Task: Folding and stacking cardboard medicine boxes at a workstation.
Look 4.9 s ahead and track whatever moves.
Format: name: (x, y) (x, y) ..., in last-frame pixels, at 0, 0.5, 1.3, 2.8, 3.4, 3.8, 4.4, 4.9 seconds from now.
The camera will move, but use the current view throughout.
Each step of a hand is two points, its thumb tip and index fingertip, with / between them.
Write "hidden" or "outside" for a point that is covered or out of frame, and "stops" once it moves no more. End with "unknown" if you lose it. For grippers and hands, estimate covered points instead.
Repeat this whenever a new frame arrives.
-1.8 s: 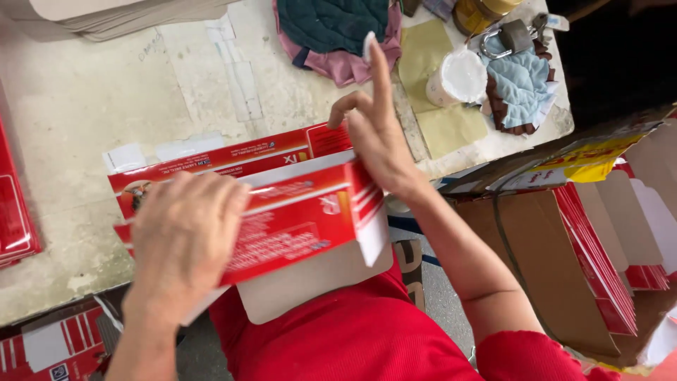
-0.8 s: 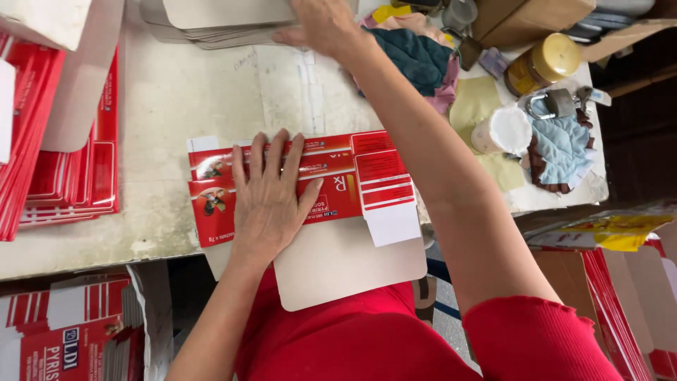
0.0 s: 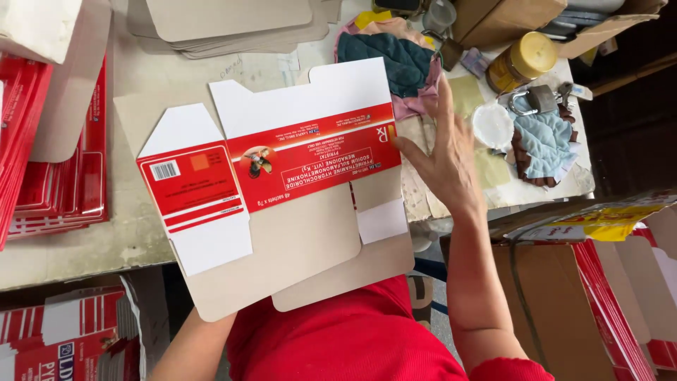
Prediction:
red and white medicine box: (280, 185) (394, 176) (304, 206) (318, 208) (321, 207) (320, 206) (315, 206) (312, 208)
left hand: (294, 184)/(274, 143) (255, 179)/(239, 138) (207, 155)/(224, 146) (290, 212)/(217, 163) (292, 212)/(223, 167) (292, 213)/(224, 168) (290, 211)/(231, 187) (288, 211)/(230, 194)
right hand: (389, 145)/(428, 81) (528, 145)/(602, 55) (381, 151)/(421, 98) (473, 141)/(463, 114) (446, 136)/(447, 112) (432, 141)/(410, 130) (404, 129)/(392, 115) (262, 181)/(225, 170)

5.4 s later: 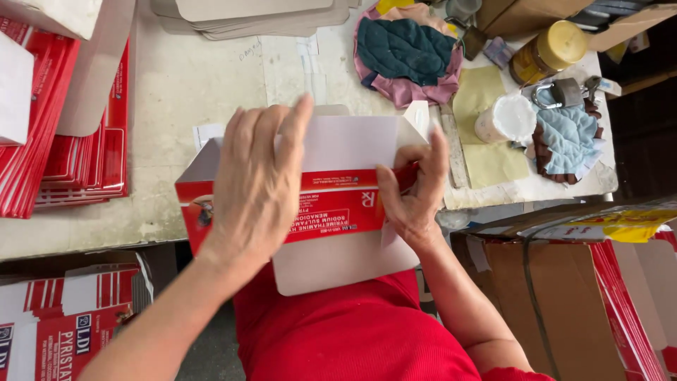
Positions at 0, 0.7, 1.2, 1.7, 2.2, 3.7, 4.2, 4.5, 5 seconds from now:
red and white medicine box: (317, 206) (351, 222) (360, 198) (312, 192) (194, 185) stops
red and white medicine box: hidden hidden hidden (250, 1) hidden (379, 189) (294, 190) (289, 193) (319, 193)
left hand: (296, 151)/(300, 103) (355, 221)/(337, 218) (346, 187)/(330, 184) (284, 164)/(290, 108) (322, 172)/(299, 125) (285, 159)/(263, 115) (180, 161)/(200, 142) (180, 173)/(184, 140) (255, 191)/(222, 146)
right hand: (380, 169)/(434, 128) (354, 173)/(335, 72) (382, 147)/(365, 60) (354, 126)/(340, 83) unknown

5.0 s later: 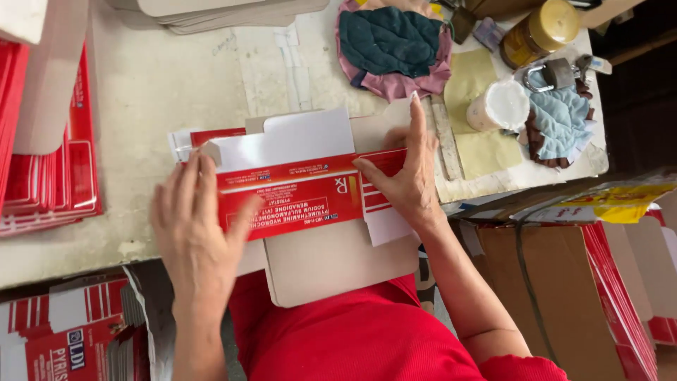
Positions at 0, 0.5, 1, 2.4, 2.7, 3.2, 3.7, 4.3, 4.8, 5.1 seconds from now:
red and white medicine box: (312, 201) (324, 196) (327, 195) (290, 200) (299, 214) (329, 217) (326, 218) (301, 204) (296, 202) (296, 202)
red and white medicine box: hidden hidden hidden hidden hidden hidden hidden (224, 5) outside (189, 12)
left hand: (244, 198)/(205, 154) (302, 214)/(225, 159) (303, 212)/(232, 156) (300, 180)/(290, 122) (294, 104)/(285, 70) (337, 213)/(316, 209) (331, 186)/(317, 181) (284, 154)/(275, 105) (312, 179)/(280, 127) (311, 181)/(280, 129)
right hand: (357, 162)/(418, 96) (491, 111)/(484, 91) (460, 124)/(446, 105) (385, 156)/(449, 111) (394, 159)/(496, 84) (348, 176)/(309, 71) (366, 163)/(334, 75) (345, 119)/(329, 78) (267, 16)/outside (275, 5)/outside

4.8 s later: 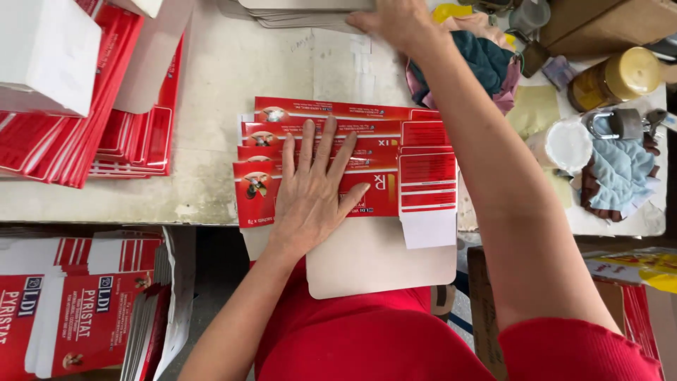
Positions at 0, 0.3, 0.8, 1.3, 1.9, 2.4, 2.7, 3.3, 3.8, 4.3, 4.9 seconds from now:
red and white medicine box: (307, 5) (309, 19) (350, 183) (454, 219) (383, 218) (350, 203) (356, 202) (364, 196) (369, 198) (372, 201) (350, 195)
left hand: (368, 188)/(350, 134) (366, 190)/(348, 136) (342, 184)/(322, 132) (333, 166)/(315, 112) (299, 155)/(302, 133) (255, 173)/(266, 132) (271, 177)/(243, 122) (333, 202)/(282, 148) (332, 200)/(283, 147) (331, 199)/(280, 150) (327, 202)/(277, 149)
right hand: (354, 28)/(371, 1) (378, 22)/(375, 8) (478, 142)/(569, 82) (636, 201)/outside (494, 181)/(528, 119) (417, 163)/(479, 127) (405, 172)/(464, 126) (564, 153)/(577, 123) (516, 163)/(515, 136) (494, 163)/(486, 153) (415, 162)/(432, 123)

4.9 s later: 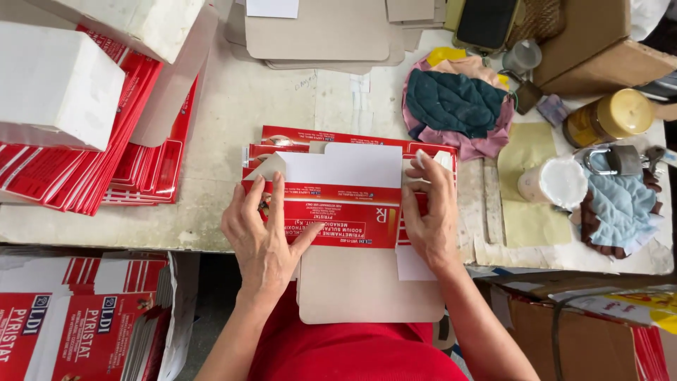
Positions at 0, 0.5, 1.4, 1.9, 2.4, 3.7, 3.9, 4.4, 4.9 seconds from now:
red and white medicine box: (344, 220) (348, 221) (338, 232) (348, 244) (374, 242) (338, 248) (342, 238) (347, 236) (340, 231)
left hand: (325, 227)/(277, 178) (327, 227)/(279, 179) (319, 234)/(292, 198) (341, 173)/(351, 157) (388, 247)/(370, 250) (338, 228)/(323, 224) (327, 199)/(312, 177) (341, 205)/(339, 161) (349, 198)/(324, 152)
right hand: (408, 188)/(421, 152) (407, 187)/(433, 140) (419, 202)/(463, 161) (445, 208)/(485, 176) (387, 199)/(368, 104) (401, 188)/(402, 138) (421, 163)/(430, 132) (418, 208)/(431, 177) (440, 128)/(470, 72)

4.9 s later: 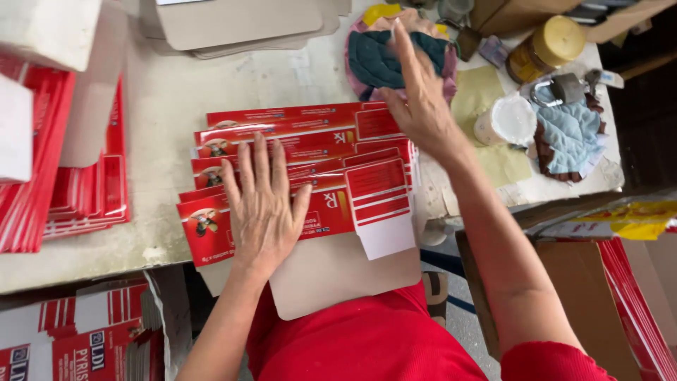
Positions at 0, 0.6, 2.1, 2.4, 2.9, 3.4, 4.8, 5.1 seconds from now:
red and white medicine box: (241, 19) (212, 16) (288, 217) (262, 224) (289, 215) (337, 201) (320, 200) (319, 201)
left hand: (306, 183)/(271, 141) (305, 177)/(277, 137) (187, 191)/(217, 156) (102, 198)/(171, 174) (209, 201)/(157, 145) (302, 217)/(233, 172) (293, 214)/(235, 193) (296, 211)/(237, 198)
right hand: (385, 93)/(401, 28) (271, 48)/outside (402, 162)/(441, 88) (354, 169)/(405, 101) (353, 177)/(396, 114) (387, 163)/(438, 98) (443, 121)/(436, 117) (292, 176)/(235, 166)

